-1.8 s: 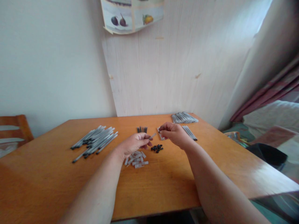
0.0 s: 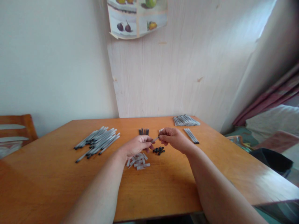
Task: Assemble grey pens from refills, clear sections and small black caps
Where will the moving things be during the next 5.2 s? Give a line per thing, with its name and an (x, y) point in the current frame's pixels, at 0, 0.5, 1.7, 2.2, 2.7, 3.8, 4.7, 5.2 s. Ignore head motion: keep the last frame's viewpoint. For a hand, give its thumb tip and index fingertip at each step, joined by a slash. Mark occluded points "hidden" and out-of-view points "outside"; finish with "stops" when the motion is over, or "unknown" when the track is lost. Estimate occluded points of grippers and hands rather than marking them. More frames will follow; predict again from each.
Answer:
right hand: (160, 137)/(160, 138) (160, 136)/(161, 138) (158, 133)/(164, 142) (159, 134)/(162, 139) (161, 130)/(161, 138) (159, 134)/(161, 138) (159, 130)/(161, 135) (160, 129)/(162, 135)

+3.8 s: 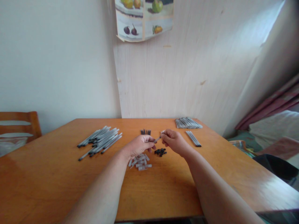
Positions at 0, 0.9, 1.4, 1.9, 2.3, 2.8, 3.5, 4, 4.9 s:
grey pen barrel: (155, 142) (155, 140) (154, 139) (154, 140) (149, 132) (142, 129) (137, 128) (139, 128) (141, 129)
small black cap: (161, 137) (162, 135) (162, 134) (162, 135) (153, 125) (144, 120) (131, 118) (131, 120) (133, 122)
clear pen cap: hidden hidden hidden hidden hidden (145, 158) (146, 144) (149, 140) (151, 137)
left hand: (157, 145)/(157, 144) (156, 140)/(156, 144) (156, 141)/(155, 145) (156, 143)/(155, 145) (151, 135)/(150, 137) (146, 130)/(145, 132) (141, 127)/(139, 128) (142, 127)/(140, 128) (145, 129)/(144, 130)
right hand: (161, 135)/(163, 140) (162, 132)/(163, 136) (163, 131)/(164, 136) (162, 131)/(164, 137) (158, 137)/(160, 141) (148, 160)/(145, 156) (148, 146)/(150, 149) (150, 141)/(151, 144) (153, 138)/(153, 141)

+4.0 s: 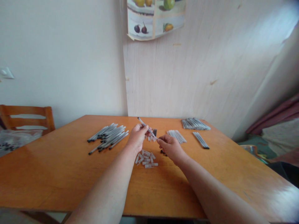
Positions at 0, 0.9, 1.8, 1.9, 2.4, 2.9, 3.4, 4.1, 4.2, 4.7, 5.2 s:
grey pen barrel: (146, 126) (148, 127) (149, 127) (150, 126) (155, 127) (160, 136) (180, 120) (208, 136) (208, 135) (204, 138) (204, 138)
small black cap: (138, 118) (140, 120) (140, 118) (140, 118) (157, 119) hidden hidden hidden hidden (206, 146) (206, 146)
clear pen cap: (156, 138) (158, 135) (158, 135) (158, 135) (163, 128) (168, 122) (173, 116) (202, 131) (202, 131) (201, 133) (201, 134)
left hand: (149, 125)/(147, 126) (152, 127)/(151, 129) (154, 126)/(151, 127) (154, 125)/(152, 127) (159, 131)/(159, 130) (158, 137)/(160, 137) (151, 131)/(150, 126) (148, 130)/(147, 127) stops
right hand: (157, 139)/(158, 142) (160, 137)/(160, 140) (159, 136)/(160, 139) (159, 136)/(160, 139) (166, 131)/(165, 131) (166, 136)/(166, 140) (187, 124)/(185, 126) (214, 140)/(213, 141) (215, 141)/(213, 142) (211, 143)/(211, 146) (209, 144)/(208, 145)

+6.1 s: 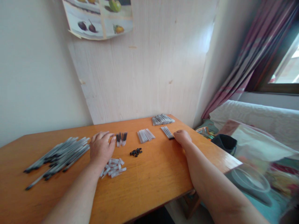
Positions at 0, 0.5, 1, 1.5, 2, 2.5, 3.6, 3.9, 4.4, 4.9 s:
grey pen barrel: hidden hidden hidden hidden hidden (152, 134) (144, 129) (128, 143) (109, 136) (105, 135)
left hand: (114, 138)/(114, 135) (111, 136)/(111, 135) (111, 142)/(114, 140) (112, 141)/(113, 140) (113, 138)/(115, 137) (114, 138)/(115, 138) (117, 138)/(117, 132) (125, 143)/(128, 134) (112, 137)/(112, 138) (108, 136)/(108, 139)
right hand: (175, 135)/(175, 137) (176, 132)/(174, 135) (172, 130)/(171, 132) (164, 133)/(162, 132) (158, 136)/(157, 137) (157, 137)/(159, 138) (152, 135)/(154, 137) (135, 145)/(137, 147) (131, 137)/(131, 139) (121, 146)/(122, 146)

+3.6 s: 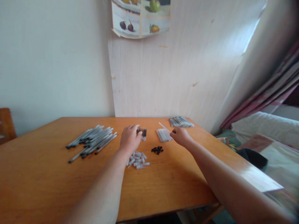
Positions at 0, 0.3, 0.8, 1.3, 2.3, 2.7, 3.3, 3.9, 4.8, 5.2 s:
grey pen barrel: (165, 128) (151, 138) (133, 129) (130, 127) (130, 128) (130, 129) (130, 132) (130, 133) (138, 136) (142, 137)
black ink refill: hidden hidden hidden (142, 134) (141, 135) (144, 132) (149, 128) (149, 131) (148, 133) (145, 136)
left hand: (140, 132)/(140, 127) (148, 138)/(152, 130) (136, 130)/(135, 131) (133, 128)/(132, 131) (132, 128)/(132, 131) (132, 132)/(133, 132) (130, 134)/(134, 134) (130, 135)/(134, 135) (138, 137)/(142, 139) (143, 139)/(146, 141)
right hand: (173, 135)/(174, 138) (158, 141)/(159, 144) (153, 134)/(153, 136) (141, 140)/(142, 140) (140, 139)/(142, 139) (149, 133)/(150, 136) (162, 131)/(164, 133) (161, 132)/(163, 134) (160, 131)/(160, 132) (154, 135)/(152, 136)

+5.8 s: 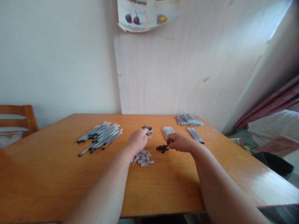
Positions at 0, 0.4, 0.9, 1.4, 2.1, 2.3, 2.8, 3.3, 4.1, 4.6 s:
small black cap: (167, 146) (167, 146) (168, 138) (161, 131) (159, 132) (159, 133) stops
right hand: (172, 147)/(169, 147) (172, 151)/(169, 151) (170, 145)/(170, 145) (163, 133)/(161, 132) (161, 135)/(160, 133) (161, 135)/(160, 134) (161, 136)/(159, 133) (161, 136)/(159, 136) (160, 135)/(159, 138) (160, 134)/(161, 138)

